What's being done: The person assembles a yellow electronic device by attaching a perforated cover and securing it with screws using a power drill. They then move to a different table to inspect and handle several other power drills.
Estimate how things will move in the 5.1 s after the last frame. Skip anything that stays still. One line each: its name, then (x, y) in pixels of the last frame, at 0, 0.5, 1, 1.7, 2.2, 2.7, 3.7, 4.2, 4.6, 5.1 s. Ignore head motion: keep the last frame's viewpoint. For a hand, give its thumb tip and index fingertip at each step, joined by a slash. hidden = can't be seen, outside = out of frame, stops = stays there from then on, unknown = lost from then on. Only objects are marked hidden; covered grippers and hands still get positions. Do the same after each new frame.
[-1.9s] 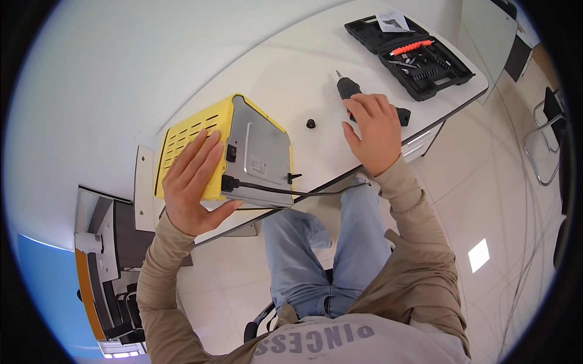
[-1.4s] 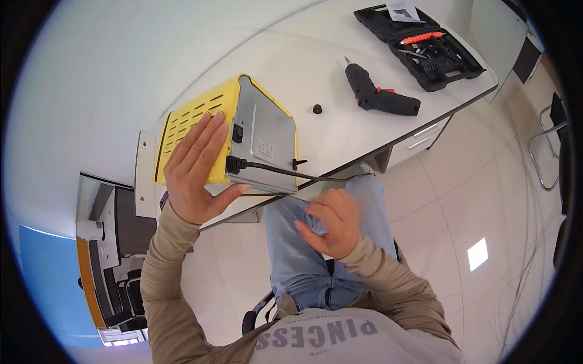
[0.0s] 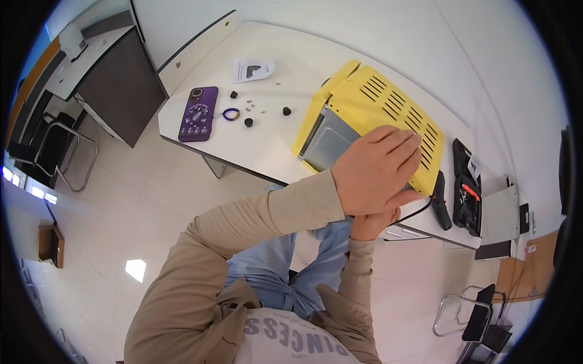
yellow toaster oven with vented cover: (366, 129) (376, 138) (377, 140) (380, 146) (388, 144) (397, 145) stops
left hand: (411, 193)/(419, 153) (358, 105)/(363, 101) (348, 101)/(359, 92) (357, 150)/(363, 105) (359, 137)/(360, 90) (360, 135)/(363, 92) (359, 140)/(361, 96) (354, 135)/(358, 94) (353, 139)/(358, 99) (354, 143)/(356, 104)
right hand: (359, 194)/(380, 185) (358, 190)/(380, 186) (360, 192)/(381, 185) (363, 195)/(382, 183) (378, 200)/(403, 186) (421, 183)/(446, 170) (425, 182)/(425, 170) (412, 189)/(414, 176) stops

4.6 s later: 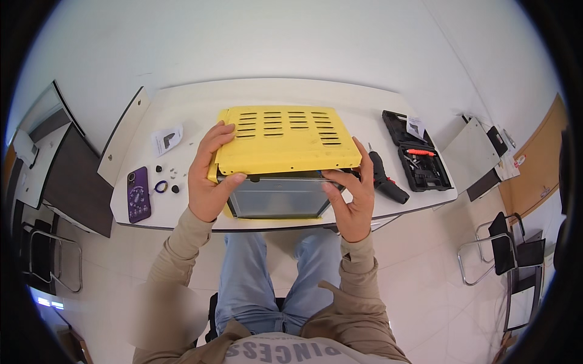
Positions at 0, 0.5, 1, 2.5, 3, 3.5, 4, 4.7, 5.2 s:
left hand: (243, 173)/(233, 136) (242, 178)/(233, 142) (237, 175)/(231, 143) (241, 180)/(233, 144) (237, 176)/(233, 144) (245, 180)/(237, 147) (244, 182)/(236, 151) (249, 186)/(236, 151) (266, 186)/(251, 143)
right hand: (325, 186)/(325, 176) (326, 185)/(326, 175) (325, 186)/(325, 176) (327, 189)/(331, 176) (323, 191)/(332, 177) (320, 179)/(340, 151) (315, 184)/(334, 159) (312, 189)/(332, 159) (322, 183)/(337, 159)

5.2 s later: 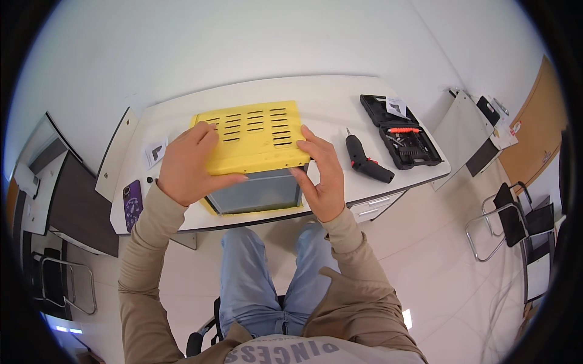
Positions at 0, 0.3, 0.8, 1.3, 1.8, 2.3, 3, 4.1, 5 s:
yellow toaster oven with vented cover: (252, 155) (248, 153) (259, 147) (270, 150) (266, 150) (263, 149) (263, 149) (232, 160) (243, 153)
left hand: (238, 179)/(220, 141) (291, 181)/(309, 127) (275, 173)/(303, 137) (264, 173)/(291, 126) (261, 172)/(288, 133) (263, 175)/(286, 138) (261, 180)/(279, 148) (211, 180)/(196, 144) (224, 170)/(214, 148)
right hand: (292, 170)/(300, 143) (289, 172)/(295, 145) (286, 173)/(303, 143) (285, 174)/(303, 148) (285, 176)/(300, 152) (280, 180)/(296, 153) (274, 185)/(293, 154) (281, 177)/(292, 161) (285, 156)/(287, 132)

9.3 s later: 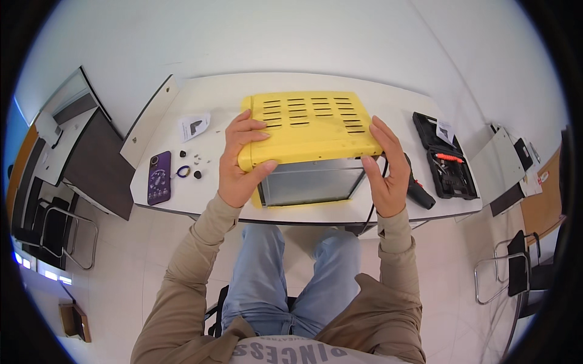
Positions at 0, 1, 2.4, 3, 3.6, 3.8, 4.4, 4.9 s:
yellow toaster oven with vented cover: (308, 147) (304, 148) (312, 148) (312, 149) (313, 147) (316, 145) (313, 144) (321, 146)
left hand: (272, 163)/(266, 138) (262, 163)/(258, 136) (278, 153)/(272, 132) (278, 151)/(271, 129) (273, 147)/(268, 129) (271, 148)/(266, 129) (267, 154)/(266, 126) (298, 169)/(300, 131)
right hand: (365, 157)/(372, 128) (356, 162)/(360, 142) (354, 171)/(372, 134) (350, 171)/(371, 133) (346, 170)/(367, 134) stops

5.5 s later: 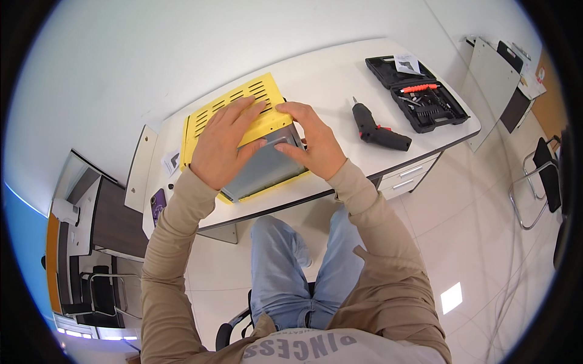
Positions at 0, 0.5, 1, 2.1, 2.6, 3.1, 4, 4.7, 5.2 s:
yellow toaster oven with vented cover: (244, 141) (247, 138) (247, 132) (251, 124) (248, 126) (245, 122) (253, 123) (252, 123) (247, 123)
left hand: (259, 142)/(262, 105) (209, 154)/(200, 119) (194, 155)/(183, 128) (190, 158)/(180, 123) (192, 147)/(189, 116) (191, 125)/(199, 99) (186, 103)/(206, 93) (243, 140)/(228, 113) (220, 131)/(230, 114)
right hand: (280, 148)/(279, 109) (280, 147)/(279, 108) (274, 153)/(278, 101) (296, 126)/(301, 87) (282, 121)/(266, 85) (273, 133)/(260, 100) (277, 129)/(259, 106) (280, 127)/(267, 98) (264, 116)/(263, 97)

